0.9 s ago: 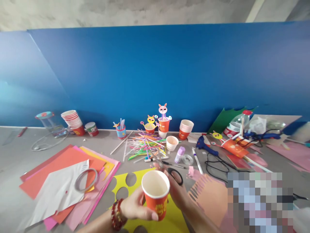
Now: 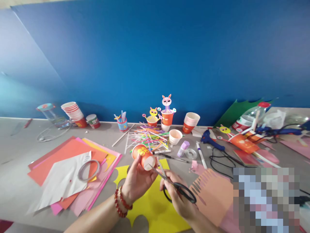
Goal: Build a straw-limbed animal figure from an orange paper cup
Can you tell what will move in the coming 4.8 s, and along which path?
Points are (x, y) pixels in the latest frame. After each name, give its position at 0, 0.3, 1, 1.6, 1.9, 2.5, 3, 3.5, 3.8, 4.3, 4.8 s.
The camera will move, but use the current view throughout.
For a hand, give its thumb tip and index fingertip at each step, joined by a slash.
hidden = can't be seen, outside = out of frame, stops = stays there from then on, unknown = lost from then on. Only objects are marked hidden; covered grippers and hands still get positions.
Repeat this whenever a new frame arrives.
black-handled scissors: (170, 183) (172, 196) (172, 191) (173, 192) (172, 192) (171, 191) (171, 187) (170, 186) (169, 186) (168, 185) (171, 181)
left hand: (143, 155)/(154, 157) (145, 158)/(155, 160) (145, 158)/(156, 161) (145, 158)/(156, 163) (144, 157)/(156, 164) (144, 158)/(157, 166) (144, 159)/(157, 165) (145, 159)/(156, 165) (146, 162)/(155, 164) (144, 158)/(152, 161) (151, 165)/(153, 176)
right hand: (166, 180)/(159, 181) (158, 181)/(155, 176) (160, 178)/(156, 178) (159, 179)/(155, 181) (159, 179)/(156, 181) (159, 178)/(159, 185) (159, 174)/(155, 185) (158, 175)/(155, 183) (158, 174)/(157, 180) (160, 179)/(160, 186) (164, 171)/(158, 179)

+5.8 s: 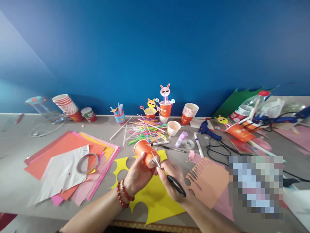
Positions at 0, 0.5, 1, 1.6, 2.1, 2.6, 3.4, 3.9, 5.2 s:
black-handled scissors: (167, 175) (169, 171) (166, 173) (167, 171) (166, 169) (164, 168) (166, 170) (168, 169) (164, 167)
right hand: (159, 168)/(157, 177) (161, 162)/(158, 173) (159, 166)/(158, 175) (159, 162)/(154, 170) (161, 161)/(157, 168) (161, 159)/(157, 169) (158, 164)/(155, 174) (162, 159)/(158, 169) (160, 159)/(154, 165)

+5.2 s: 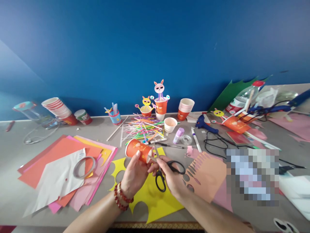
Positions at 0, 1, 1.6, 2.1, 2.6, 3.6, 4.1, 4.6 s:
orange paper cup with yellow print: (139, 151) (141, 152) (138, 150) (137, 150) (138, 150) (140, 152) (140, 153) (145, 155)
black-handled scissors: (162, 166) (165, 168) (165, 167) (164, 167) (163, 167) (163, 170) (168, 170) hidden
left hand: (142, 150)/(152, 152) (141, 148)/(148, 151) (140, 149)/(144, 145) (139, 152)/(139, 145) (141, 150)/(147, 150) (142, 149)/(147, 153) (139, 147)/(147, 153) (149, 158)/(147, 145)
right hand: (157, 158)/(152, 164) (157, 163)/(156, 174) (160, 157)/(157, 167) unknown

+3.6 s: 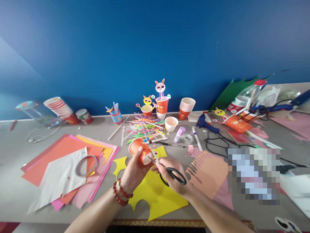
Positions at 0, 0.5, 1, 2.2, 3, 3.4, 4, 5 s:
orange paper cup with yellow print: (141, 151) (141, 152) (147, 154) (146, 151) (149, 154) (150, 154) (152, 161) (149, 162)
black-handled scissors: (164, 168) (169, 169) hidden (175, 160) (178, 160) (179, 165) (177, 167) (173, 171)
left hand: (143, 147)/(149, 152) (140, 146)/(148, 152) (150, 157)/(148, 144) (143, 146)/(152, 148) (153, 161)/(144, 141) (156, 163)/(145, 140) (153, 160)/(151, 144) (148, 159)/(149, 160)
right hand: (157, 164)/(155, 172) (162, 161)/(162, 174) unknown

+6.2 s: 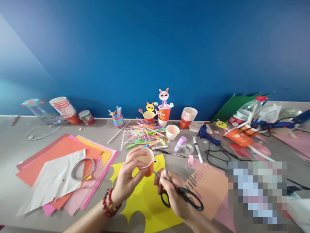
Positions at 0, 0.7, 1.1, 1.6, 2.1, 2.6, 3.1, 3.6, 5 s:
orange paper cup with yellow print: (146, 162) (149, 162) (147, 155) (146, 157) (144, 156) (143, 156) (145, 156) (144, 156) (159, 154)
left hand: (146, 167)/(148, 169) (146, 166)/(148, 164) (147, 166)/(153, 165) (146, 164)/(151, 165) (145, 166)/(150, 167) (145, 167)/(152, 165) (146, 167)/(152, 165) (146, 166)/(152, 164) (151, 169)/(152, 170)
right hand: (161, 176)/(159, 186) (159, 175)/(157, 185) (162, 169)/(153, 180) (159, 174)/(153, 182) (159, 172)/(152, 180) (162, 166)/(153, 179) (160, 171)/(153, 180) (159, 171)/(152, 177) (159, 169)/(154, 182)

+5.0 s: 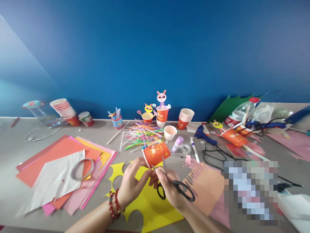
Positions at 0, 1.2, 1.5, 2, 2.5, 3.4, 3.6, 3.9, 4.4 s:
orange paper cup with yellow print: (156, 154) (149, 153) (144, 157) (142, 159) (144, 160) (142, 161) (143, 162) (140, 167) (142, 168)
black-handled scissors: (168, 181) (168, 180) (167, 187) (168, 179) (169, 178) (169, 181) (169, 179) (164, 184) (163, 184)
left hand: (149, 168)/(150, 169) (150, 167)/(152, 158) (131, 154)/(138, 142) (137, 164)/(138, 148) (138, 162)/(140, 152) (136, 163)/(143, 150) (139, 189)/(143, 148) (142, 166)/(139, 148) (146, 163)/(143, 149)
right hand: (157, 168)/(151, 180) (157, 168)/(153, 180) (154, 175)/(154, 185) (157, 167)/(153, 180) (159, 164)/(154, 177) (154, 172)/(155, 184) (155, 168)/(153, 182) (152, 176)/(151, 190) (151, 178)/(152, 194)

